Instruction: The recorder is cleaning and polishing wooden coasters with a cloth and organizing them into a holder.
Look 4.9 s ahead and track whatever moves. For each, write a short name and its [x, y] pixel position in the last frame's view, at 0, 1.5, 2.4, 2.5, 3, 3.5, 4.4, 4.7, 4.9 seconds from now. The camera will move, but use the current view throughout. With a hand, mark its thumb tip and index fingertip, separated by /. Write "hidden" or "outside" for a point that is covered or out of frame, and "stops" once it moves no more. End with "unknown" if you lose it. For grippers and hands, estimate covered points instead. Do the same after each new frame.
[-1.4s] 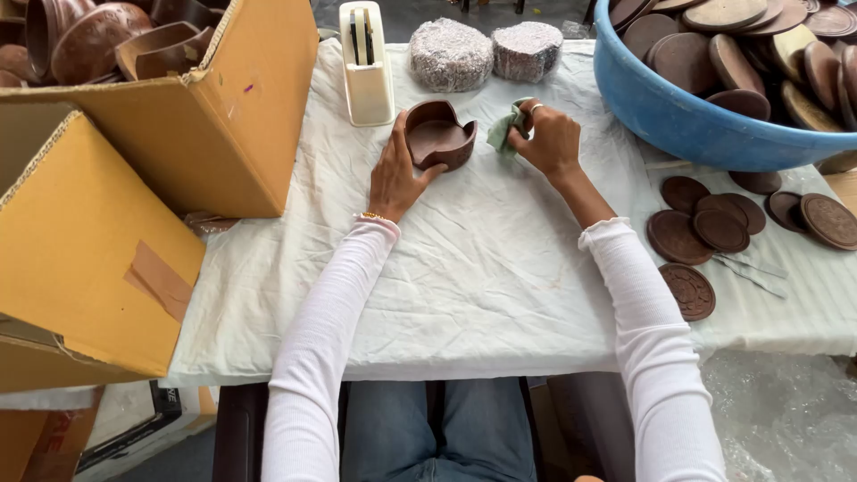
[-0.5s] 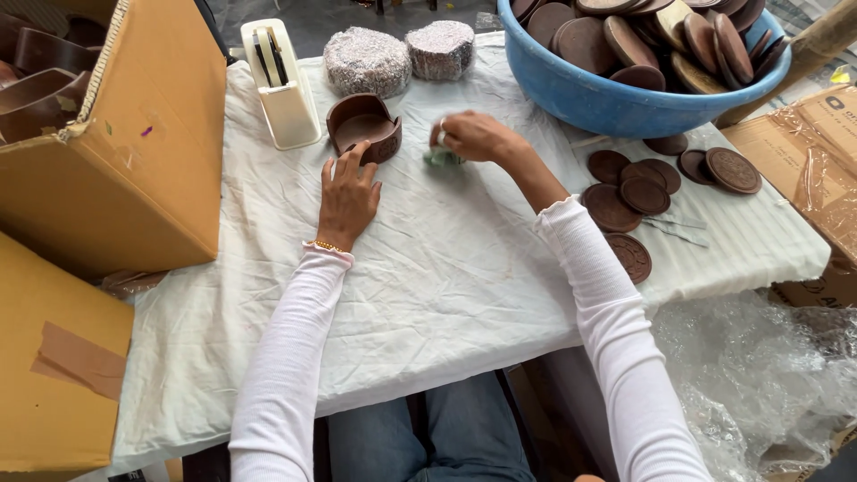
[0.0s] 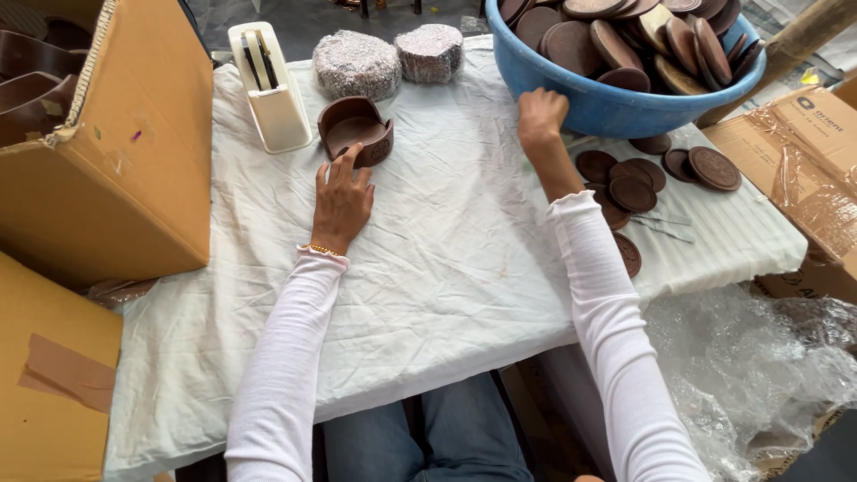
round wooden coaster holder: [355, 131] [355, 131] [355, 131] [358, 132] [371, 135] [380, 168] stops
bunch of reddish carved coasters: hidden [712, 35] [383, 63] [364, 111] [288, 133] [308, 124] [297, 148] stops
dark olive-brown coaster: hidden hidden [417, 96] [402, 132] [334, 135] [347, 138] [372, 143] [378, 143] [378, 152]
left hand: [374, 188]/[366, 172] [377, 184]/[371, 171] [354, 146]/[367, 148] [324, 143]/[353, 145] [294, 141]/[297, 138] [301, 135]/[316, 131] [250, 146]/[282, 140] [253, 147]/[285, 142] [257, 146]/[289, 146]
right hand: [528, 116]/[526, 113] [707, 69]/[730, 59] [416, 48]/[415, 60] [392, 84]/[397, 94] [372, 115]/[386, 136] [350, 144]/[344, 91] [379, 115]/[381, 127] [388, 112]/[382, 113] [389, 127]/[391, 118]

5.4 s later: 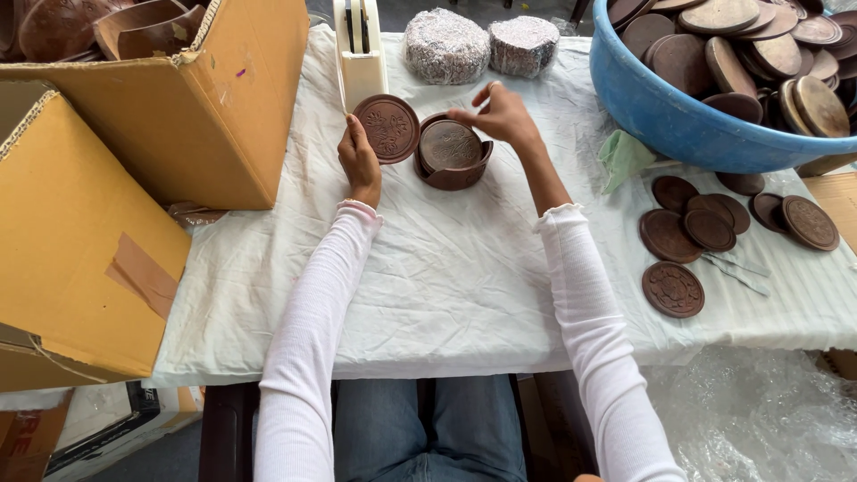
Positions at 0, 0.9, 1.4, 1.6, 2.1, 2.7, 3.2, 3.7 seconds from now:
bunch of reddish carved coasters: [384, 129] [388, 130] [380, 127] [378, 128] [377, 129] [376, 131] [371, 134] [406, 141]
dark olive-brown coaster: [450, 145] [441, 140] [446, 134] [447, 133] [460, 122] [446, 129] [496, 98] [442, 162]
left hand: [348, 115]/[373, 129] [354, 116]/[375, 131] [342, 116]/[367, 119] [341, 120]/[364, 117] [338, 118]/[361, 118] [340, 119]/[360, 118] [335, 123]/[345, 114] [377, 119]/[384, 124]
right hand: [453, 113]/[480, 103] [450, 143]/[470, 124] [457, 135]/[472, 130] [456, 118]/[468, 126] [476, 95]/[475, 102] [456, 109]/[478, 109] [512, 75]/[513, 76] [418, 142]/[428, 124]

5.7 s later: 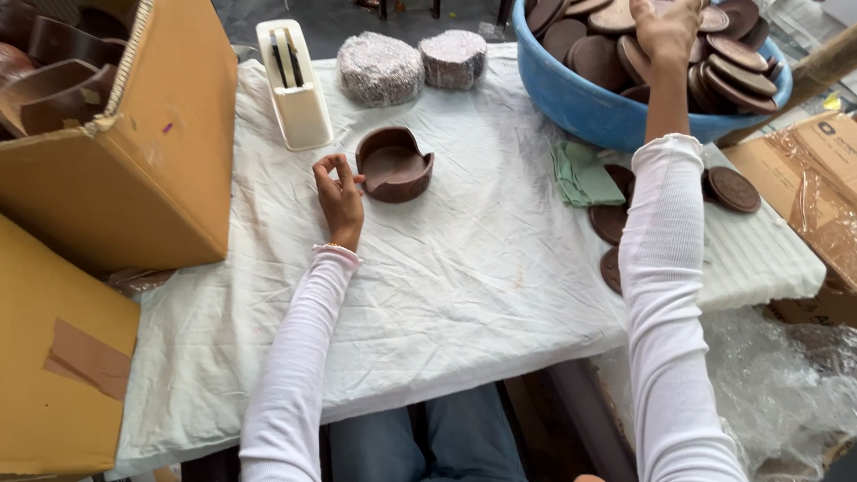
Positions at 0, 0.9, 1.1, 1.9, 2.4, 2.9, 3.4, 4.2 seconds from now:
bunch of dark brown coasters: hidden hidden hidden outside outside [353, 136] [353, 141] [311, 185]
brown floral-engraved coaster: hidden hidden hidden hidden hidden [319, 157] [349, 198] [337, 218]
left hand: [342, 154]/[340, 157] [343, 156]/[343, 153] [343, 156]/[343, 155] [348, 156]/[351, 157] [346, 160]/[345, 160] [294, 158]/[342, 161] [309, 159]/[355, 162] [345, 180]/[312, 139]
right hand: outside outside outside outside outside [347, 153]/[363, 127] [371, 185]/[362, 191] [339, 186]/[336, 134]

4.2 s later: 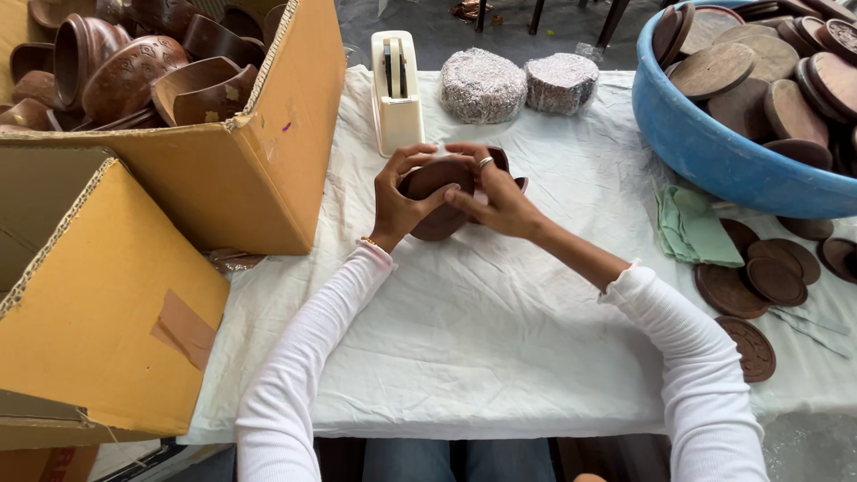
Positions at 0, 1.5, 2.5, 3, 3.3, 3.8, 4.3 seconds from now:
bunch of dark brown coasters: [439, 191] [494, 153] [490, 177] [490, 177] [490, 177] [490, 177] hidden
brown floral-engraved coaster: [435, 222] [445, 306] [445, 306] [439, 309] [446, 234] [501, 177] [498, 178]
left hand: [455, 188]/[431, 146] [386, 163]/[410, 160] [406, 166]/[415, 166] [397, 165]/[408, 166] [399, 166]/[409, 167] [403, 166]/[412, 166] [412, 166]/[419, 166]
right hand: [449, 194]/[454, 144] [482, 157]/[503, 120] [498, 157]/[512, 143] [461, 346]/[407, 290] [455, 271]/[429, 213] [496, 196]/[502, 118] [621, 56]/[651, 39]

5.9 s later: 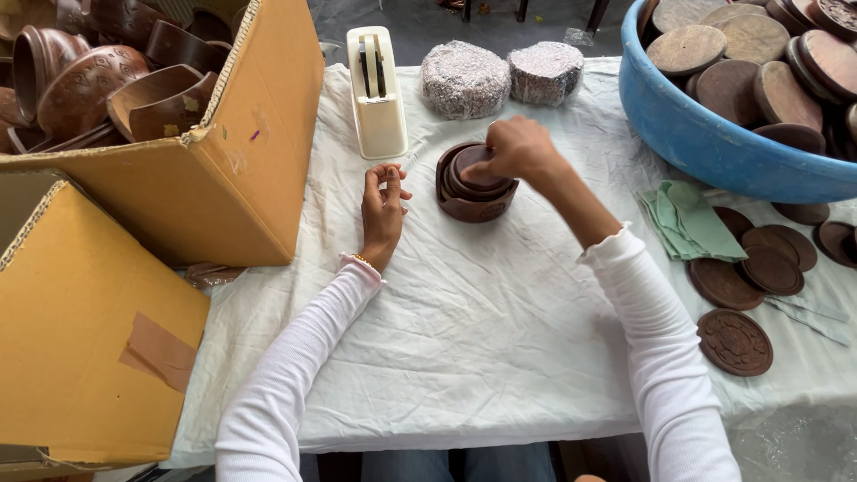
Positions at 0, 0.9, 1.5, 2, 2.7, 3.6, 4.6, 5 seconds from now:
coaster with pale center: hidden hidden [758, 65] [624, 32] [476, 172] [477, 172] [468, 170] [461, 164]
left hand: [394, 170]/[398, 169] [393, 172]/[396, 170] [393, 172]/[396, 171] [398, 173]/[395, 170] [401, 171]/[399, 170] [437, 189]/[437, 173] [467, 223]/[423, 162] [467, 214]/[418, 158]

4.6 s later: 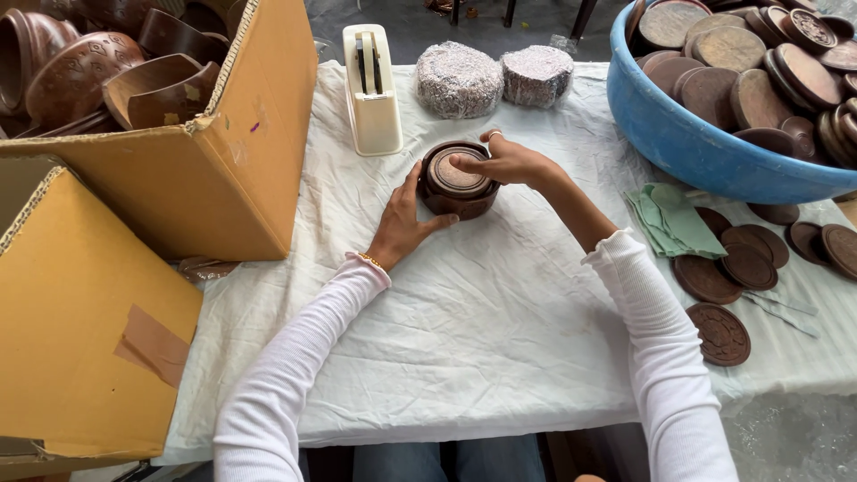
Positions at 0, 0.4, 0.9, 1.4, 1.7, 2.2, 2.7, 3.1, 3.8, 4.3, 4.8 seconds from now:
round wooden coaster holder: [459, 186] [458, 186] [465, 192] [474, 164] [513, 124] [519, 132] [537, 132] stops
green cloth: [674, 222] [674, 222] [674, 222] [674, 222] [674, 222] [674, 222] [668, 222] [661, 205] [470, 214] [541, 165] [504, 181]
bunch of dark brown coasters: hidden hidden [436, 136] [360, 166] [374, 179] [371, 188] [353, 184] [360, 177] stops
coaster with pale center: [458, 169] [451, 163] [430, 168] [372, 164] [406, 189] [443, 202] [424, 185] [456, 192] [449, 200] [497, 180] [478, 192]
left hand: [458, 222]/[414, 160] [457, 212]/[409, 156] [440, 188]/[409, 146] [371, 155]/[341, 153] [388, 169]/[364, 159] [455, 230]/[452, 181] [438, 209]/[427, 160] [457, 200]/[467, 171] [424, 156]/[458, 157] [483, 176]/[470, 167] [489, 198]/[481, 174]
right hand: [453, 161]/[488, 140] [451, 157]/[483, 135] [437, 176]/[441, 105] [457, 197]/[472, 166] [492, 161]/[504, 132] [516, 170]/[530, 127] [632, 226]/[672, 203] [651, 186]/[660, 185] [456, 211]/[459, 175] [530, 145]/[520, 143] [499, 182]/[496, 152]

